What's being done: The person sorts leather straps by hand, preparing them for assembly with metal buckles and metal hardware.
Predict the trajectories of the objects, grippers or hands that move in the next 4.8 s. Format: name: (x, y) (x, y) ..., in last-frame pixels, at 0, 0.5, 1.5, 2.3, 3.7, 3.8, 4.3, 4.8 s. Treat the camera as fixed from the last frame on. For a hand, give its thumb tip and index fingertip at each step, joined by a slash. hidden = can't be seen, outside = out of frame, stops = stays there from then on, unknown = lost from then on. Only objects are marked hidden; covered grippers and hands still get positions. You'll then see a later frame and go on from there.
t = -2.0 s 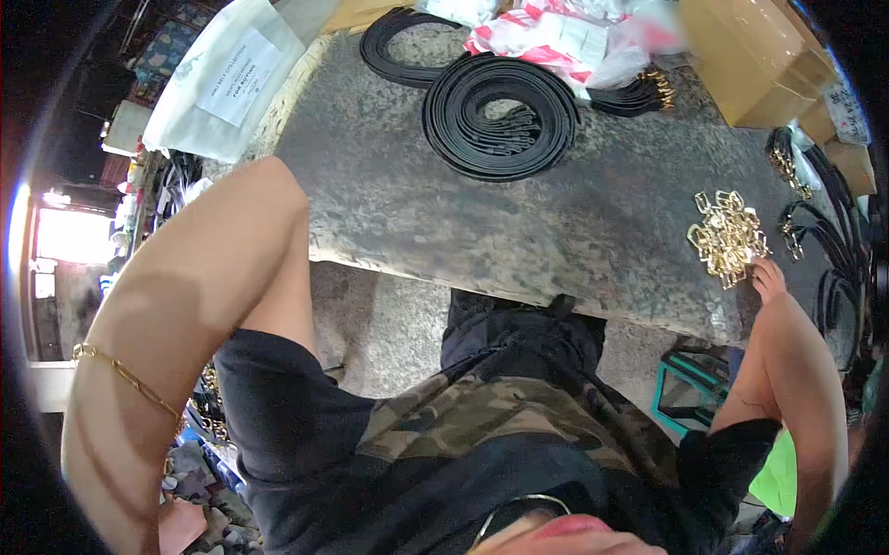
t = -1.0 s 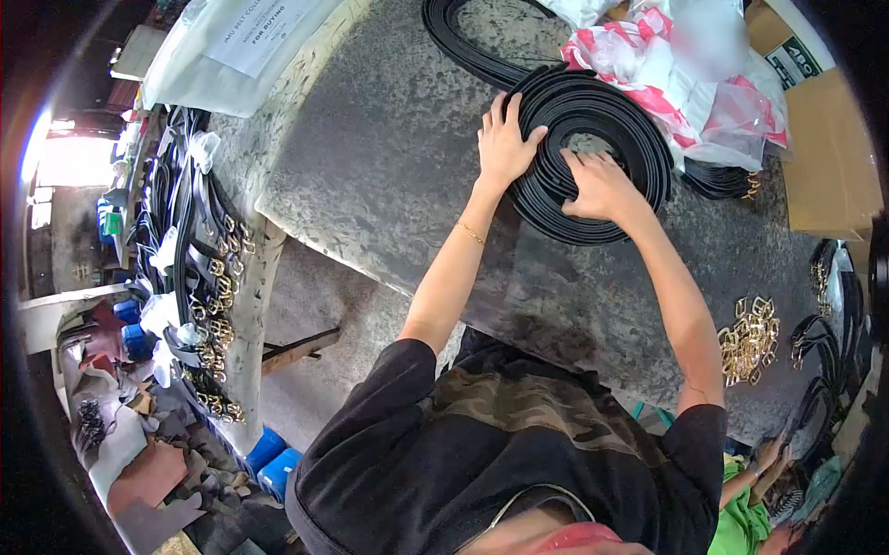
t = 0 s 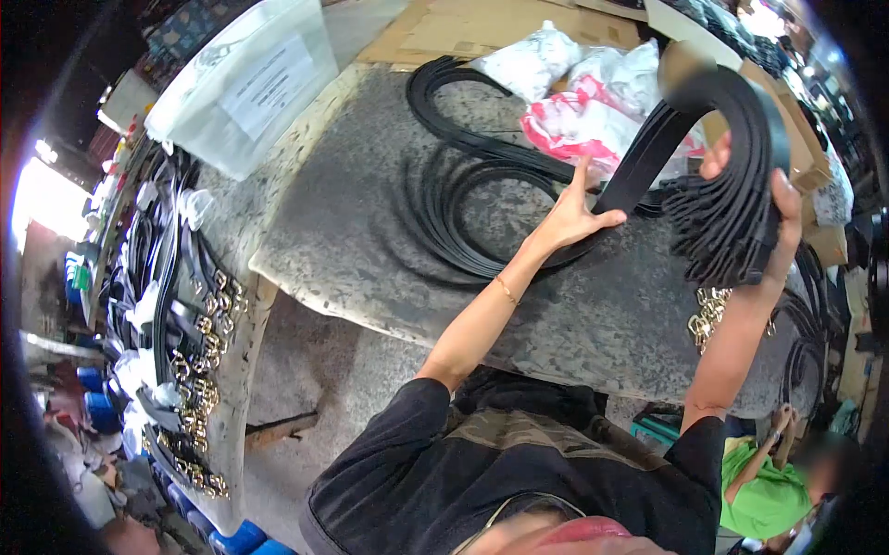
bundle of black leather straps: (642, 160) (649, 164) (305, 59) (480, 300) (497, 316) (494, 319) (510, 324) (500, 312)
left hand: (623, 220)/(588, 154) (538, 292)/(562, 257) (254, 142)/(242, 122) (317, 242)/(334, 220) (602, 359)/(605, 322) (609, 355)/(607, 320) (671, 325)/(681, 299) (676, 320)/(683, 302)

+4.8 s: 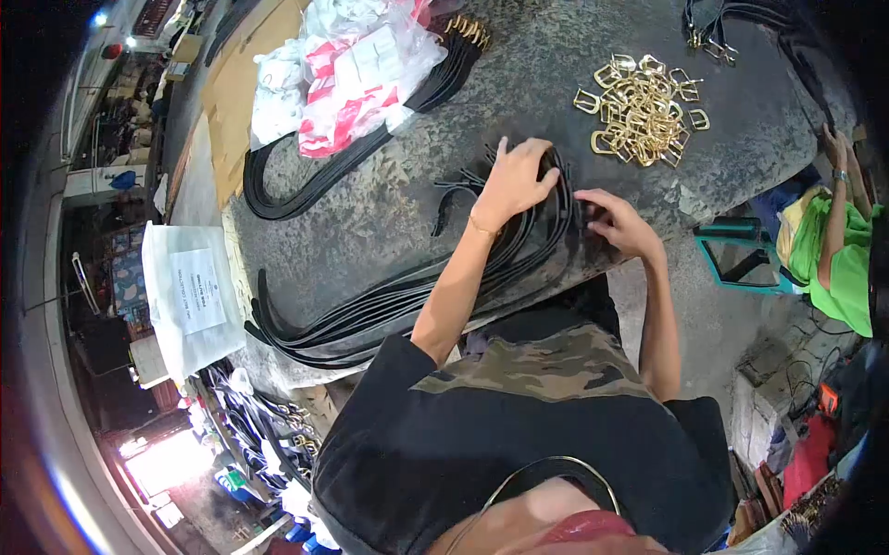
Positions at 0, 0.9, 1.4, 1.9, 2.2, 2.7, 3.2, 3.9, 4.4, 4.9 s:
bundle of black leather straps: (424, 289) (397, 301) stops
single black leather strap: hidden (498, 292) (458, 291) (424, 293) (416, 283) (503, 275) (515, 274) (525, 266) (528, 259) (520, 243)
left hand: (550, 174)/(545, 145) (532, 216)/(563, 225) (452, 271)/(476, 283) (421, 305)/(439, 311) (416, 297)/(437, 296) (481, 299)/(513, 300) (491, 298)/(521, 298) (488, 294)/(525, 268) (492, 292)/(523, 275) (514, 260)/(525, 236)
right hand: (587, 226)/(577, 195) (548, 227)/(544, 204) (482, 217)/(480, 229) (431, 250)/(433, 246) (416, 263)/(412, 239) (546, 236)/(522, 230) (542, 268)/(536, 220) (548, 278)/(554, 190) (563, 257)/(566, 205) (621, 163)/(624, 156)

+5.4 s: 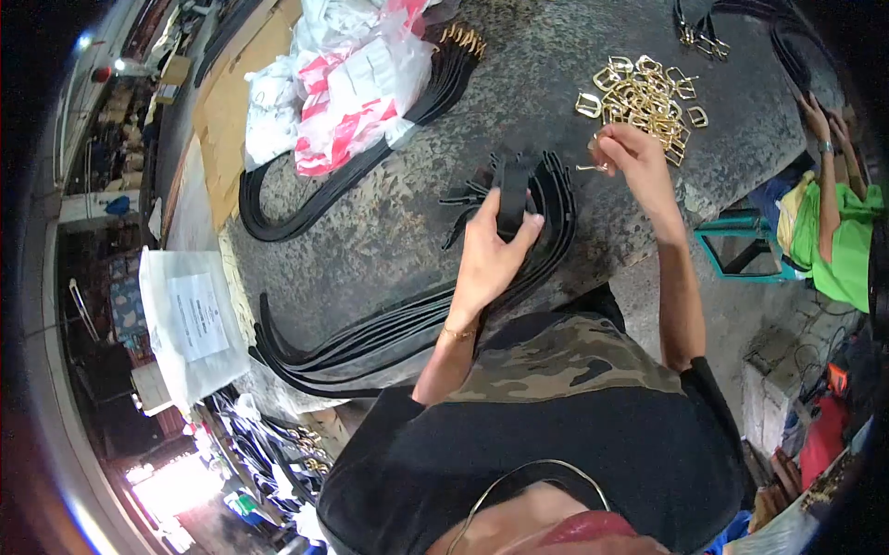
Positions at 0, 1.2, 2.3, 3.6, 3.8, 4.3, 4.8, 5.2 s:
single black leather strap: (511, 211) (476, 298) (468, 316) (466, 280) (465, 271) (462, 274) (469, 270) (438, 312)
gold metal buckle: (600, 155) (522, 219) (526, 218) (517, 268) (505, 261) (488, 263) (507, 251) (531, 252)
left hand: (539, 223)/(527, 203) (502, 213)/(499, 206) (445, 209)/(470, 214) (469, 287)/(497, 274) (462, 276)/(489, 256) (473, 281)/(487, 226) (482, 274)/(465, 281) (464, 292)/(475, 270)
right hand: (600, 143)/(595, 144) (531, 213)/(525, 213) (515, 218)/(513, 207) (526, 270)/(497, 254) (500, 274)/(484, 250) (486, 269)/(470, 254) (501, 263)/(500, 241) (510, 260)/(505, 245)

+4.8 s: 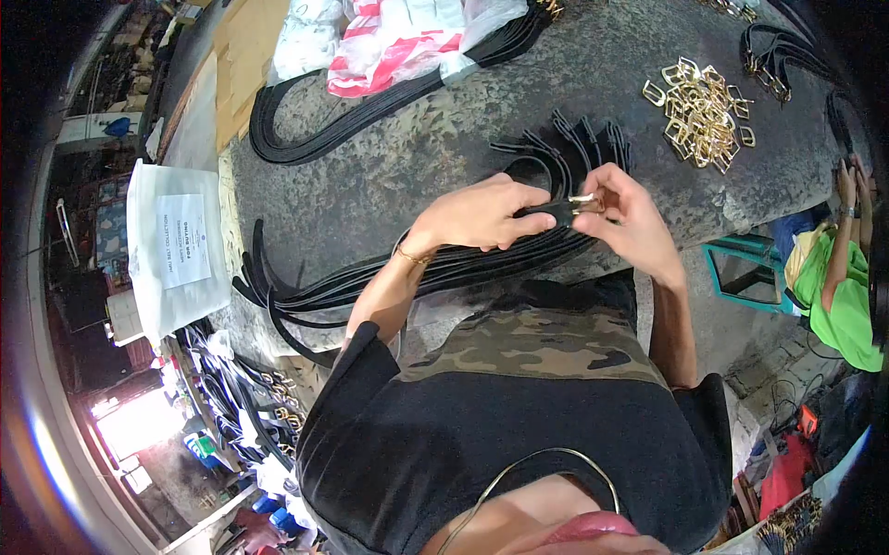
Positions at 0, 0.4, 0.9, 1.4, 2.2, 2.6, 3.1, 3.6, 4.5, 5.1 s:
single black leather strap: (539, 215) (488, 258) (493, 296) (560, 257) (599, 250) (576, 258) (564, 259) (543, 267) (599, 239) (571, 245)
gold metal buckle: (585, 204) (607, 211) (614, 229) (622, 228) (635, 225) (596, 178) (611, 182) (614, 186) (664, 259) (652, 240)
left hand: (553, 222)/(527, 227) (522, 239)/(532, 220) (563, 241)/(567, 214) (582, 271)/(578, 228) (600, 256)/(607, 251) (571, 219)/(603, 220) (563, 225)/(598, 246) (562, 214)/(592, 235) (609, 261)/(614, 228) (596, 276)/(596, 224)
right hand: (579, 214)/(578, 192) (583, 215)/(583, 197) (604, 232)/(593, 219) (625, 251)/(605, 242) (618, 238)/(609, 221) (586, 214)/(585, 203) (590, 212)/(590, 193) (585, 210)/(592, 194) (623, 254)/(645, 231) (669, 228)/(651, 195)

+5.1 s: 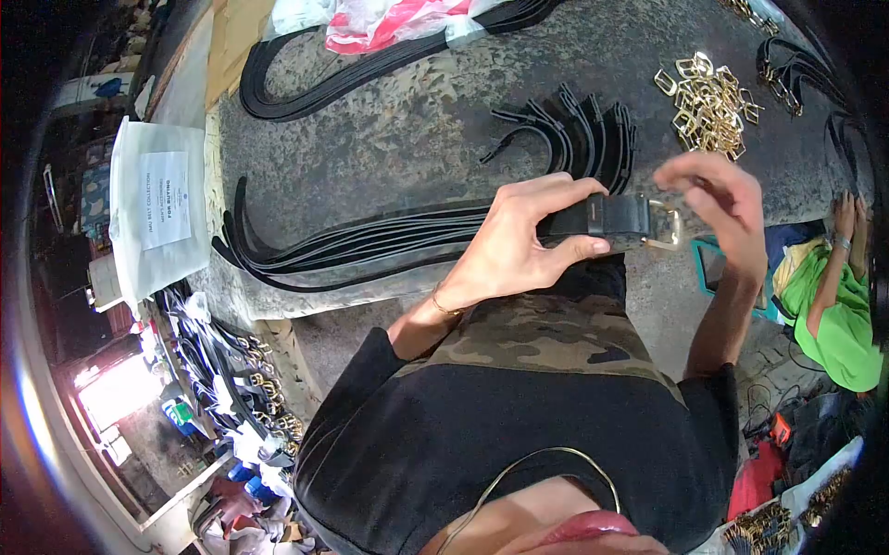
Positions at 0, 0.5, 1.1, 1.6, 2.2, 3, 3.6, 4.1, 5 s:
single black leather strap: (576, 219) (579, 223) (568, 221) (567, 214) (583, 253) (579, 244) (587, 239) (576, 238) (568, 239)
gold metal buckle: (663, 225) (653, 225) (643, 225) hidden hidden (626, 244) (630, 234) (622, 235) (617, 254)
left hand: (600, 255)/(605, 201) (597, 252)/(597, 199) (588, 244)/(589, 193) (581, 242)/(586, 189) (581, 278)/(596, 227) (579, 269)/(588, 219) (586, 260)/(593, 218) (585, 246)/(588, 240) (577, 264)/(579, 223)
right hand: (682, 215)/(666, 179) (620, 242)/(619, 207) (606, 232)/(611, 196) (602, 232)/(603, 198) (603, 258)/(603, 246) (598, 240)/(622, 239) (598, 230)/(635, 232) (598, 236)/(611, 222) (598, 238)/(605, 231)

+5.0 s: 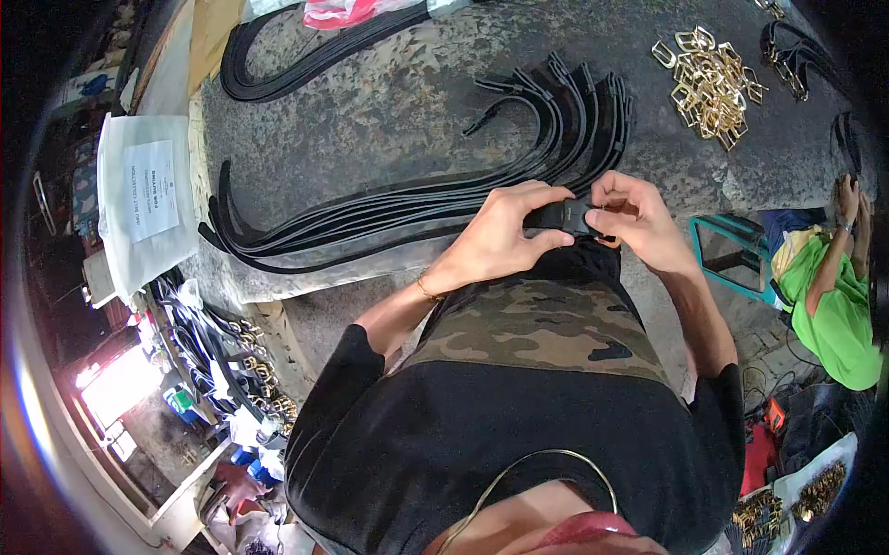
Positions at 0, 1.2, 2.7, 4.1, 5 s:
single black leather strap: (556, 216) (551, 214) (362, 58) (353, 86) (387, 116)
gold metal buckle: (608, 233) (598, 234) outside (595, 3) (595, 3)
left hand: (565, 243)/(568, 199) (569, 214)/(560, 208) (240, 136)/(239, 138) (480, 41)/(470, 24) (643, 160)/(641, 137)
right hand: (587, 215)/(596, 208) (591, 215)/(580, 190) (646, 26)/(638, 13) (549, 103)/(546, 82) (670, 144)/(672, 132)

